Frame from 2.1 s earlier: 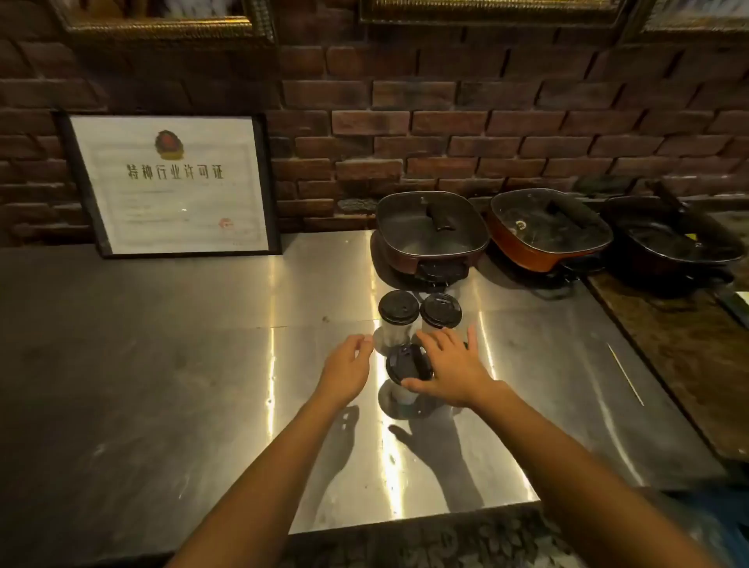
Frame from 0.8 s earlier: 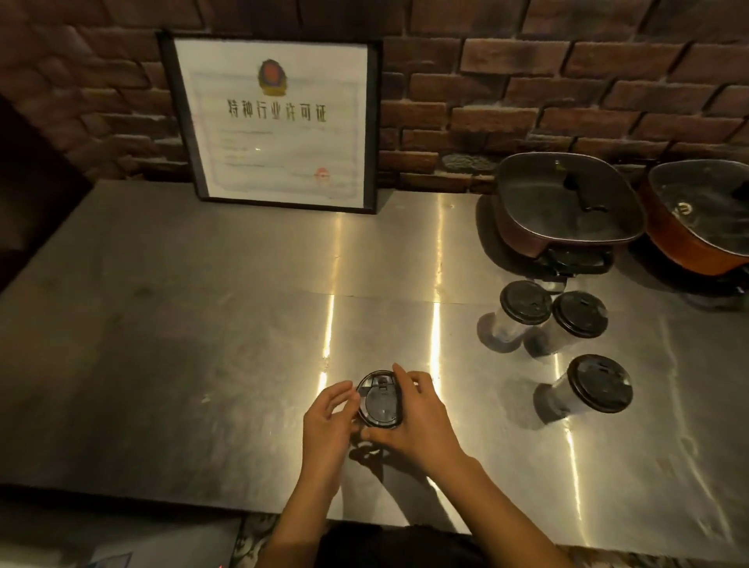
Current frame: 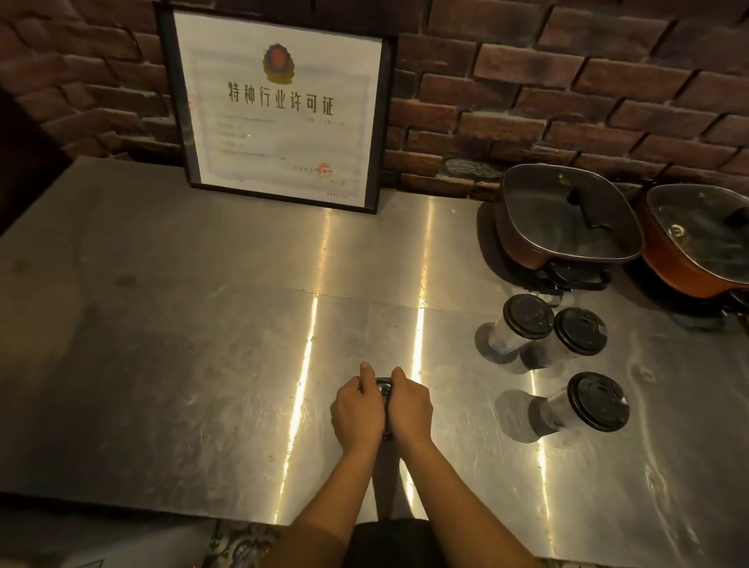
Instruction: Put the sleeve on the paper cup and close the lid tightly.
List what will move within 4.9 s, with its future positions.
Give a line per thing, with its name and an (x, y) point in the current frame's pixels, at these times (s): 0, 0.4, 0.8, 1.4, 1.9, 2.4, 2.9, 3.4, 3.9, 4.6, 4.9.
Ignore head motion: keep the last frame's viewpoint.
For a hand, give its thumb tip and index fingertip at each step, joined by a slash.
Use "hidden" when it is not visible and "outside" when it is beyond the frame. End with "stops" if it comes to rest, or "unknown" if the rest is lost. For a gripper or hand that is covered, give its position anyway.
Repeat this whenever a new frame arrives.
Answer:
white paper cup with black lid: (385, 404) (385, 403) (376, 427) (377, 421) (378, 420) (343, 426) (375, 424) (408, 421) (433, 431) (428, 420) (430, 418)
left hand: (361, 362)/(379, 387) (360, 363)/(377, 386) (403, 372)/(379, 368) (356, 368)/(362, 389) (375, 369)/(379, 390) (321, 362)/(344, 363) (325, 376)/(346, 377) (360, 404)/(361, 402) (382, 415)/(383, 401) (381, 413)/(377, 386) (381, 404)/(380, 385)
right hand: (399, 374)/(384, 396) (400, 379)/(382, 396) (405, 395)/(382, 402) (382, 375)/(361, 401) (392, 385)/(371, 405) (321, 435)/(331, 387) (330, 429)/(337, 397) (428, 383)/(423, 398) (462, 391)/(445, 398) (457, 388)/(443, 386) (459, 387)/(448, 378)

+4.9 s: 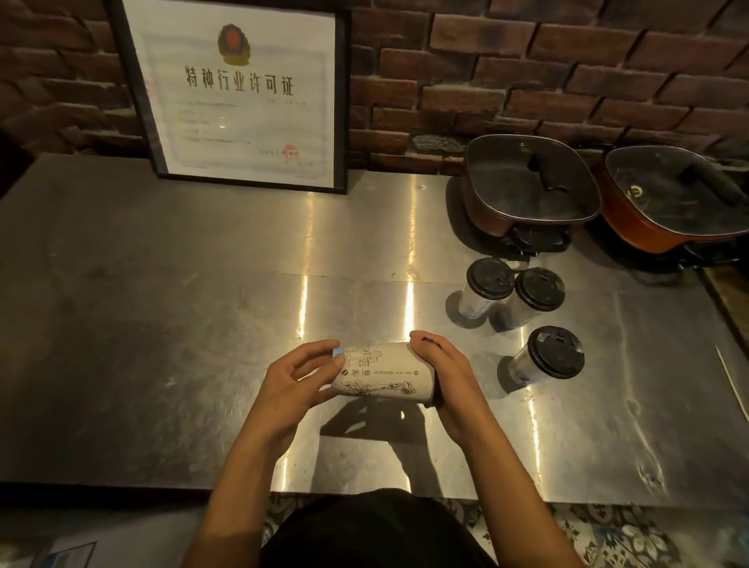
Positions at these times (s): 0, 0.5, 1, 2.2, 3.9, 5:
white paper cup with black lid: (387, 371) (389, 373) (384, 379) (387, 370) (398, 348) (236, 378)
left hand: (340, 361)/(341, 346) (344, 373)/(343, 351) (340, 376)/(341, 354) (348, 366)/(347, 342) (368, 302)/(366, 278) (199, 378)/(218, 367)
right hand: (415, 341)/(406, 335) (416, 340)/(413, 332) (413, 346)/(407, 339) (418, 331)/(413, 328) (447, 331)/(412, 331) (249, 365)/(249, 358)

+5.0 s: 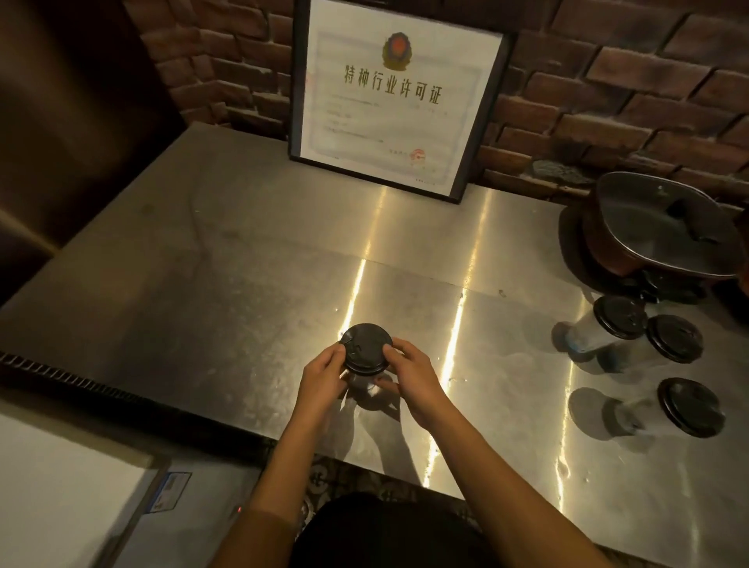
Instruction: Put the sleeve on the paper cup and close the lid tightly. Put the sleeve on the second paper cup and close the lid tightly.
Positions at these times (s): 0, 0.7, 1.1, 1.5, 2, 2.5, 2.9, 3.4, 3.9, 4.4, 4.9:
white paper cup with black lid: (672, 410) (672, 410) (672, 410) (665, 409) (590, 398) (518, 402) (523, 401) (520, 412) (525, 422) stops
left hand: (342, 348)/(357, 342) (351, 319)/(342, 301) (555, 332)/(544, 311) (682, 389)/(653, 371) (602, 384)/(604, 382) (521, 385)/(519, 387) (529, 347)/(515, 355) (522, 352)/(533, 381) (574, 371)/(563, 379) (535, 361)/(535, 384) (534, 366)/(539, 389)
right hand: (385, 347)/(380, 340) (421, 335)/(426, 324) (620, 338)/(623, 321) (728, 398)/(733, 390) (643, 388)/(625, 384) (558, 390)/(552, 383) (556, 354)/(541, 360) (544, 366)/(529, 383) (565, 390)/(544, 388) (554, 375)/(536, 383) (554, 380)/(536, 389)

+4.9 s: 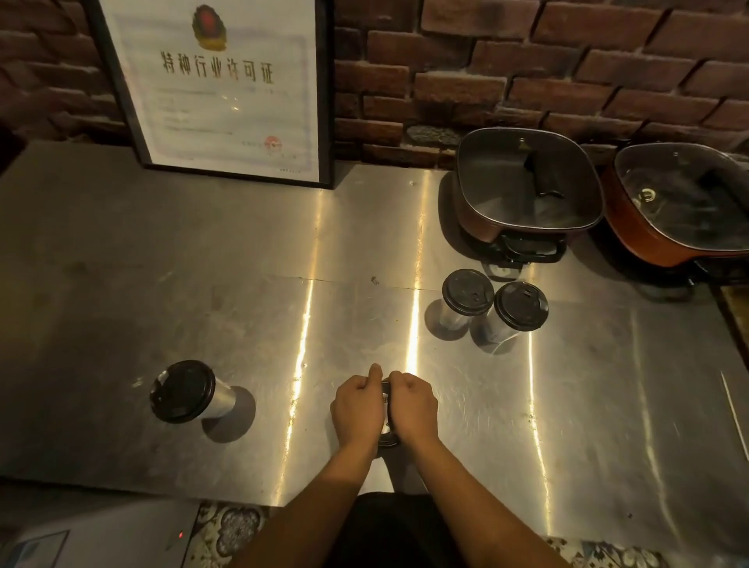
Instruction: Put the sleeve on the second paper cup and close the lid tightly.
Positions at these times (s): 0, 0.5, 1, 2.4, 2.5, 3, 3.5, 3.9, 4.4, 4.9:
white paper cup with black lid: (386, 415) (367, 406) (354, 422) (396, 385) (397, 386) (398, 377) stops
left hand: (372, 365)/(383, 386) (342, 334)/(370, 350) (344, 362)/(366, 376) (354, 368)/(353, 354) (354, 371)/(353, 350) (359, 362)/(358, 346) (358, 374)/(357, 349) (359, 369)/(360, 349) (362, 374)/(361, 348) (364, 374)/(358, 346)
right hand: (396, 375)/(378, 387) (347, 411)/(352, 368) (343, 428)/(347, 393) (423, 356)/(417, 353) (422, 355)/(417, 352) (429, 351)/(424, 333) (429, 352)/(424, 334) (431, 349)/(429, 332) stops

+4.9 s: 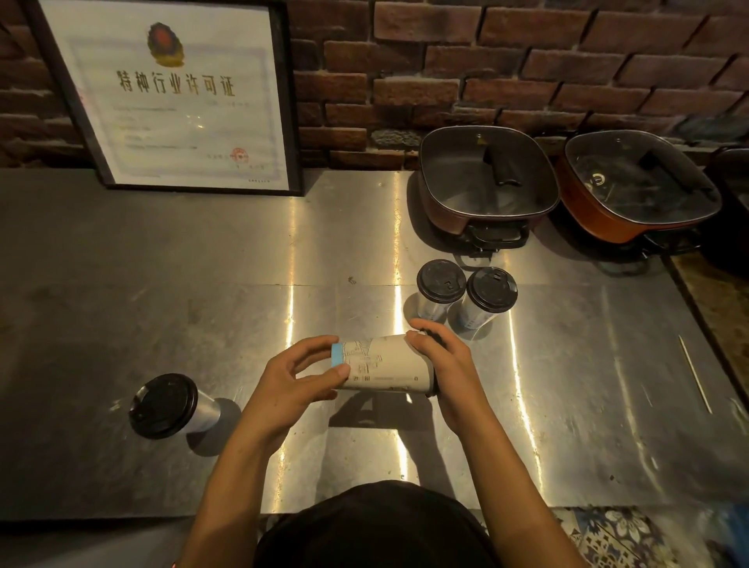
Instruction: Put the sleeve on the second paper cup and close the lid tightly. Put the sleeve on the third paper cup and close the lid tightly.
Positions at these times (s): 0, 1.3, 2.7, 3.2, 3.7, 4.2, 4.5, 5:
white paper cup with black lid: (384, 363) (398, 374) (256, 402) stops
white paper cup with black lid: (439, 290) (439, 290) (439, 290) (439, 290) (439, 290) (436, 290) (415, 317) (404, 386)
left hand: (345, 365)/(338, 340) (388, 369)/(380, 324) (225, 407)/(237, 391) (206, 408)/(233, 402) (347, 399)/(354, 407) (418, 267)/(417, 274) (394, 306)/(393, 304) (384, 378)/(379, 368)
right hand: (411, 331)/(408, 318) (422, 347)/(404, 349) (250, 382)/(260, 371) (251, 372)/(272, 373) (399, 318)/(402, 307) (443, 263)/(448, 259) (434, 293)/(432, 284) (426, 364)/(425, 355)

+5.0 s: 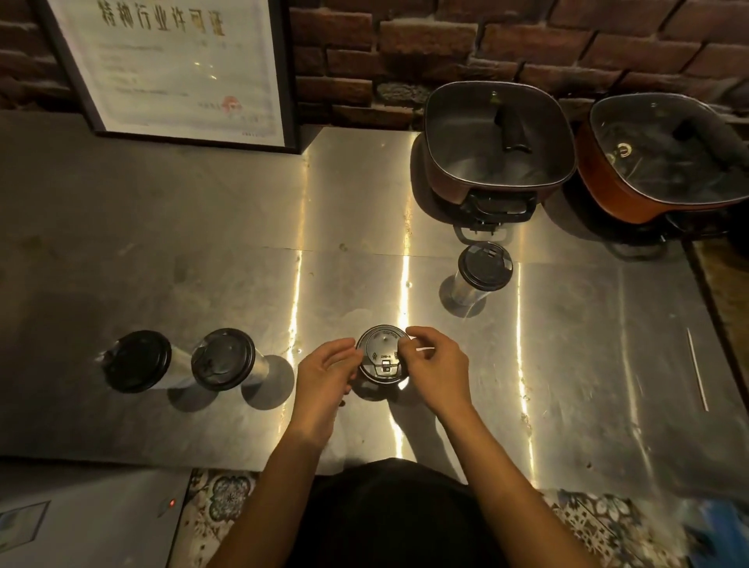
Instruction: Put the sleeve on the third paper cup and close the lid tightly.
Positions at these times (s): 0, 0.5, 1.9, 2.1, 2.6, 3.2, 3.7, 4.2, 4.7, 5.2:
white paper cup with black lid: (383, 360) (388, 355) (386, 357) (387, 360) (387, 361) hidden hidden hidden (409, 357) (385, 352)
left hand: (358, 351)/(355, 340) (374, 302)/(388, 325) (372, 301)/(377, 323) (366, 311)/(389, 332) (368, 319)/(391, 339) (370, 299)/(385, 312) (374, 309)/(394, 326) (384, 316)/(398, 335) (361, 345)/(364, 342) (323, 348)/(328, 327)
right hand: (405, 339)/(405, 330) (397, 304)/(378, 323) (408, 304)/(394, 311) (392, 313)/(378, 333) (398, 317)/(383, 332) (349, 368)/(355, 333) (361, 366)/(367, 337) (367, 375)/(368, 347) (443, 321)/(431, 339) (423, 312)/(402, 324)

